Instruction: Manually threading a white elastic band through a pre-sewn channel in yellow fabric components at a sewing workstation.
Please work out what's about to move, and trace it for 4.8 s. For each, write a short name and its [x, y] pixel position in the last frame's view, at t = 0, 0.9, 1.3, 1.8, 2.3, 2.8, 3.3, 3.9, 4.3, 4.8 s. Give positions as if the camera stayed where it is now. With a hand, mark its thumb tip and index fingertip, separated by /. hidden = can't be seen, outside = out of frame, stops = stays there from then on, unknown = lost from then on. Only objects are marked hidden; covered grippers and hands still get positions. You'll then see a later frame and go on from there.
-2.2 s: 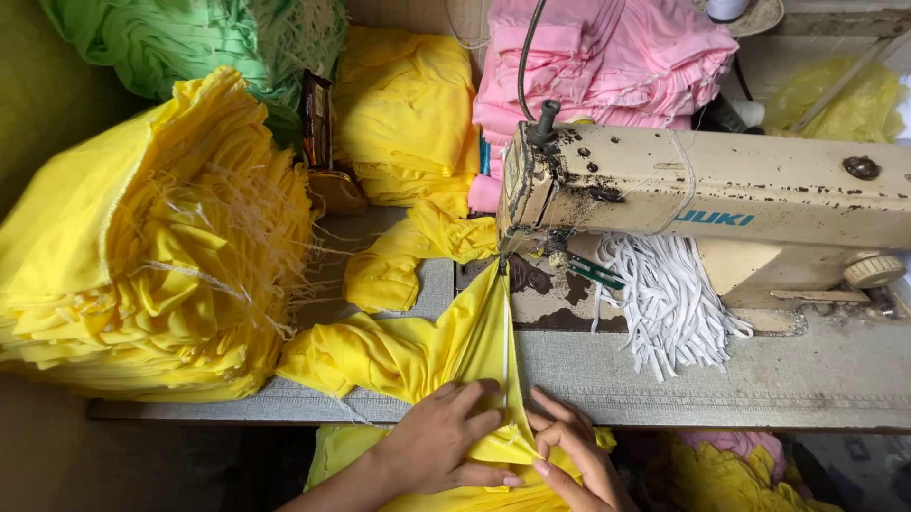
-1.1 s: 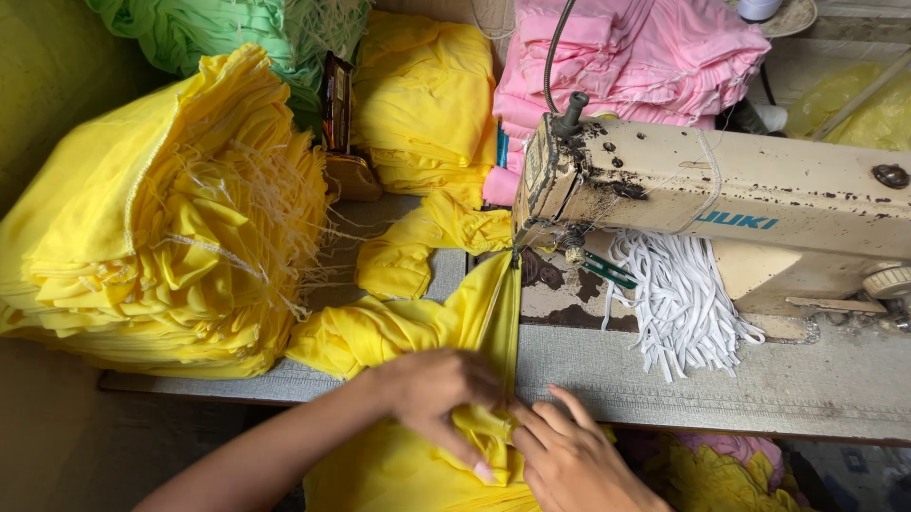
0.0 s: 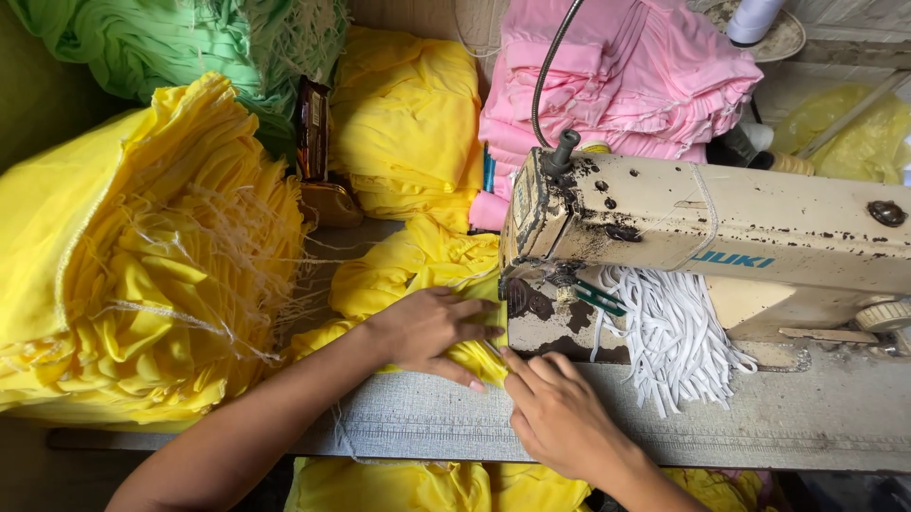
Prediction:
yellow fabric garment: [420, 313] [433, 361] [450, 399] [447, 418] [443, 422] [427, 374] [429, 344] [397, 309] [388, 316] [419, 349]
left hand: [478, 393]/[501, 333] [516, 455]/[468, 402] outside/[525, 489] outside/[500, 503] outside [512, 505]/[521, 432] [482, 472]/[506, 401] [498, 365]/[495, 310] [510, 357]/[487, 305] [538, 439]/[463, 421]
right hand: [513, 406]/[511, 396] [507, 510]/[469, 449] [570, 485]/[577, 483] [541, 505]/[543, 505] [531, 505]/[523, 493] [519, 495]/[506, 483] [520, 464]/[515, 456] [518, 370]/[505, 354] [514, 345]/[511, 350] [493, 463]/[466, 397]

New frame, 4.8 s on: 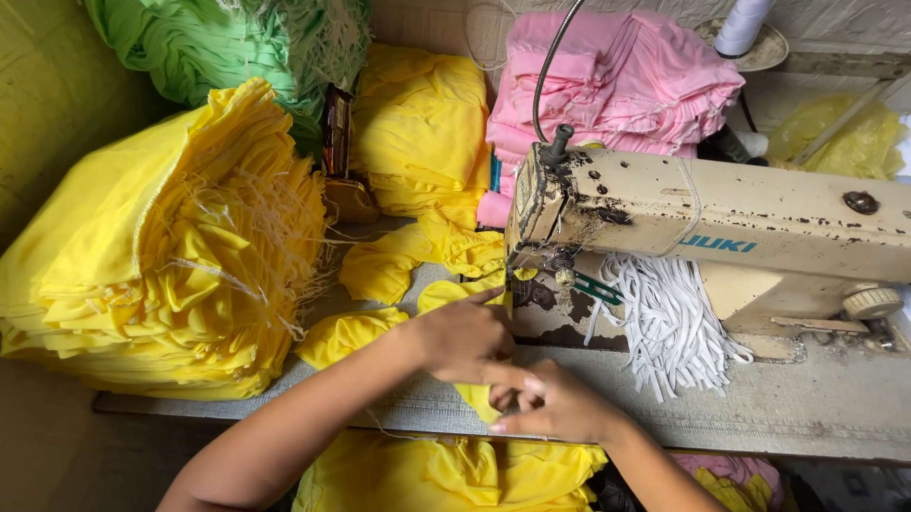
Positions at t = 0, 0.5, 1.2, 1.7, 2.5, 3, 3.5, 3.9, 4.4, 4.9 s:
yellow fabric garment: [427, 320] [398, 323] [434, 346] [437, 341] [424, 292] [415, 283] [405, 277] [417, 276] [409, 278] [409, 278]
yellow fabric garment: hidden hidden hidden hidden hidden hidden hidden hidden [472, 481] [618, 454]
left hand: [533, 390]/[467, 386] [466, 371]/[457, 371] [463, 470]/[484, 402] [442, 478]/[511, 402] [473, 383]/[509, 320] [479, 368]/[501, 302] [492, 337]/[483, 294] [477, 463]/[481, 445] [458, 468]/[445, 466] [502, 434]/[509, 394]
right hand: [494, 427]/[470, 368] [488, 387]/[490, 358] [516, 477]/[514, 473] [499, 490]/[505, 488] [505, 391]/[503, 378] [507, 361]/[500, 350] [507, 323]/[499, 317] [472, 320]/[485, 282] [498, 476]/[501, 473] [678, 389]/[657, 367]

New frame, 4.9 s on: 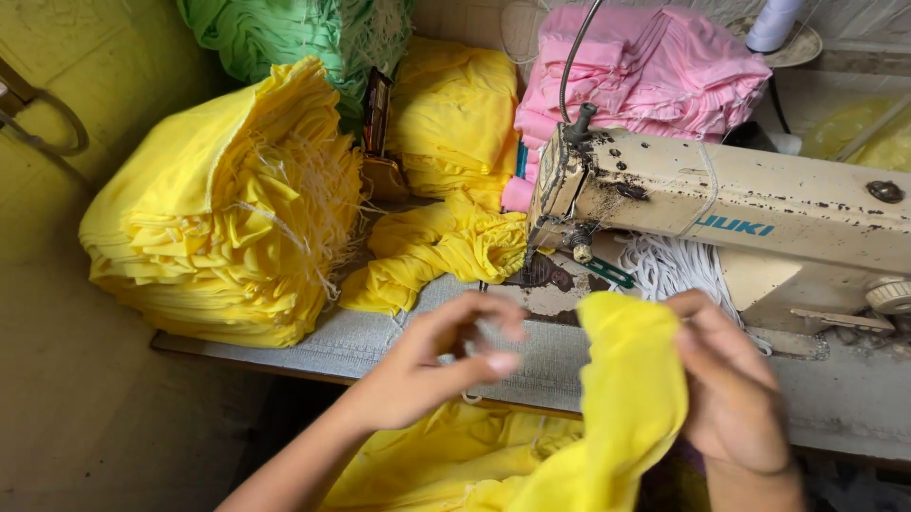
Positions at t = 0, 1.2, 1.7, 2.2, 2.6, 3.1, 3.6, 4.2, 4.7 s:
yellow fabric garment: [619, 398] [543, 335] [536, 342] [530, 389] [590, 446] [529, 379] [516, 357] [519, 344] [519, 353]
white elastic band: hidden hidden hidden hidden hidden hidden hidden [670, 282] [578, 325]
left hand: [512, 361]/[521, 330] [518, 287]/[545, 260] [487, 287]/[493, 268] [540, 355]/[556, 298] [476, 459]/[480, 498] [511, 296]/[507, 295] [503, 260]/[518, 262] [507, 231]/[500, 244] [558, 321]/[563, 334]
right hand: [680, 340]/[662, 322] [594, 369]/[564, 358] [629, 363]/[608, 364] [593, 357]/[584, 349] unknown

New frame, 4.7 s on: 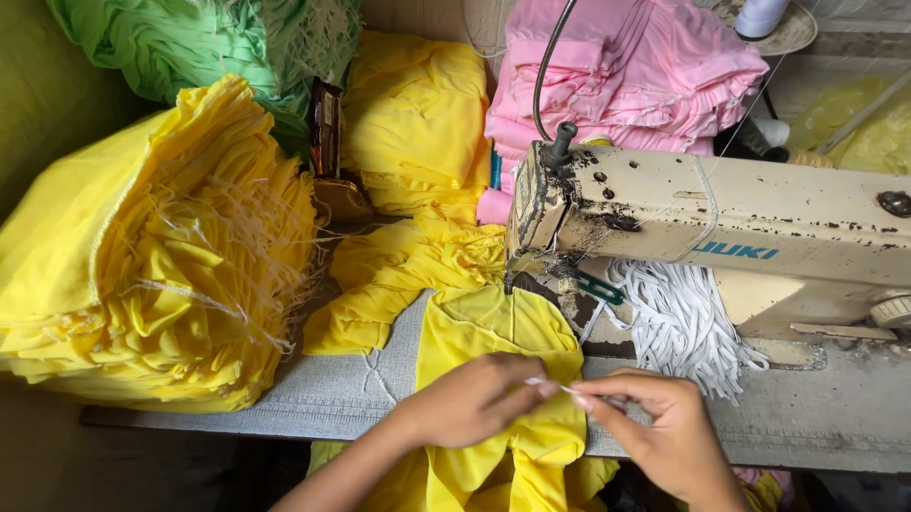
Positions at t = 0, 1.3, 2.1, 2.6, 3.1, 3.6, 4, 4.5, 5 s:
white elastic band: [562, 387] [517, 317] [516, 345] [519, 390] [488, 413] [525, 379] [535, 369] [533, 420] [575, 399]
left hand: [540, 392]/[547, 400] [349, 265]/[360, 271] [506, 332]/[514, 334] [392, 294]/[396, 311] [400, 298]/[404, 313] [529, 354]/[533, 359] [455, 306]/[465, 313] [457, 312]/[454, 336] [511, 385]/[527, 350]
right hand: [581, 406]/[573, 389] [698, 374]/[698, 356] [533, 376]/[508, 382] [654, 444]/[655, 473] [692, 428]/[665, 403] [532, 390]/[520, 402] [599, 421]/[588, 448] [653, 456]/[662, 482] [697, 427]/[688, 416]

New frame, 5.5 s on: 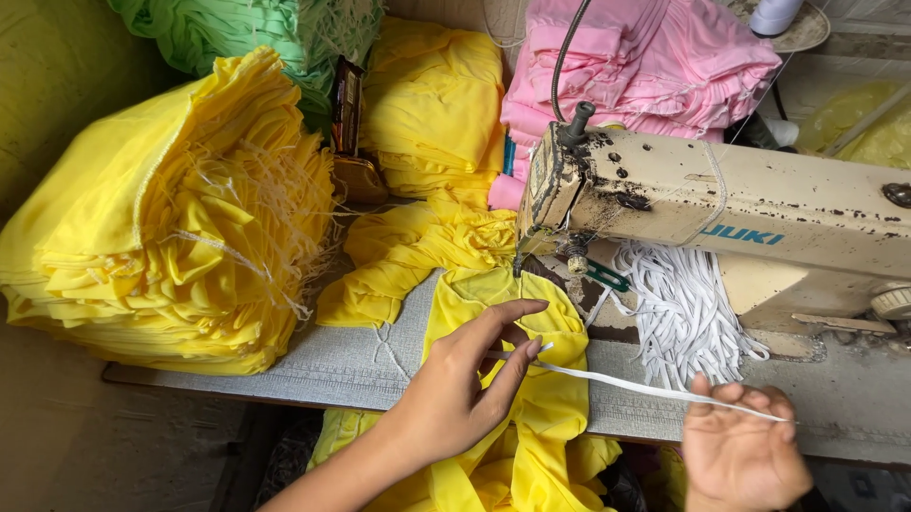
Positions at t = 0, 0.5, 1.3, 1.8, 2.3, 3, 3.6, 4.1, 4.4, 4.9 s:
white elastic band: [612, 380] [570, 384] [562, 379] [559, 404] [565, 393] [545, 389] [534, 370] [531, 351] [531, 363] [531, 363]
left hand: [535, 348]/[545, 308] [545, 351]/[557, 322] [555, 365]/[578, 322] [554, 370]/[580, 332] [563, 366]/[559, 379] [541, 356]/[538, 373] [531, 329]/[535, 330] [517, 287]/[515, 287] [515, 298]/[511, 301] [510, 301]/[507, 298]
right hand: [782, 427]/[783, 425] [652, 384]/[646, 372] [572, 381]/[569, 371] [571, 386]/[560, 365] [576, 381]/[578, 384] [567, 363]/[566, 359] [548, 338]/[541, 326] [534, 294]/[529, 291] [533, 310]/[529, 308] [525, 309]/[527, 307]

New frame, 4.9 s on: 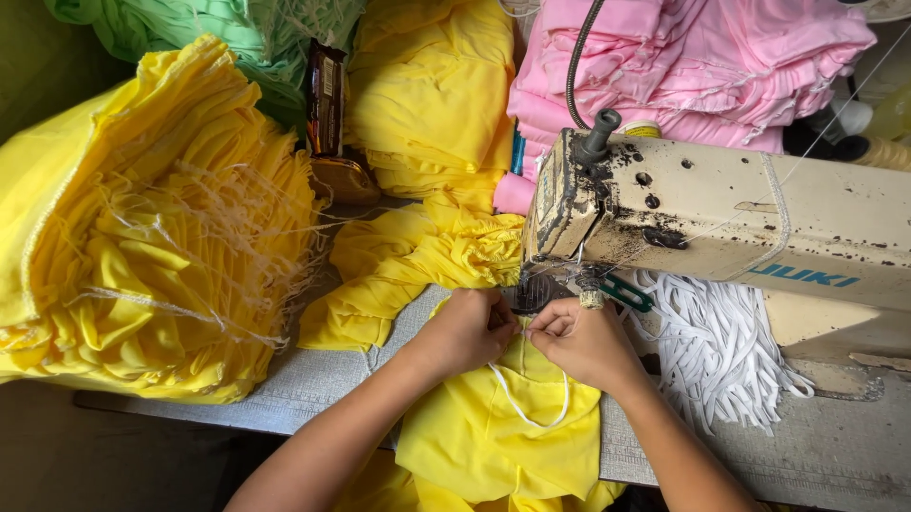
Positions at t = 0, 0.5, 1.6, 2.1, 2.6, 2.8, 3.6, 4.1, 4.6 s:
yellow fabric garment: [501, 415] [501, 413] [496, 393] [496, 389] [497, 386] [500, 388] [501, 386] [498, 394] [496, 392]
white elastic band: [532, 401] [533, 397] [513, 343] [514, 332] [519, 329] [526, 326] [558, 315] [558, 329] [556, 324]
left hand: [511, 329]/[508, 323] [509, 332]/[523, 323] [499, 296]/[505, 294] [497, 288]/[500, 286] [508, 289]/[510, 284] [554, 329]/[533, 287] [587, 353]/[538, 275] [585, 378]/[535, 292] [584, 363]/[538, 281]
right hand: [529, 337]/[531, 332] [541, 336]/[535, 330] [563, 329]/[539, 308] [567, 322]/[540, 298] [566, 318]/[539, 287] [575, 324]/[556, 302] [842, 412]/[849, 364] [833, 415]/[850, 367] [824, 426]/outside

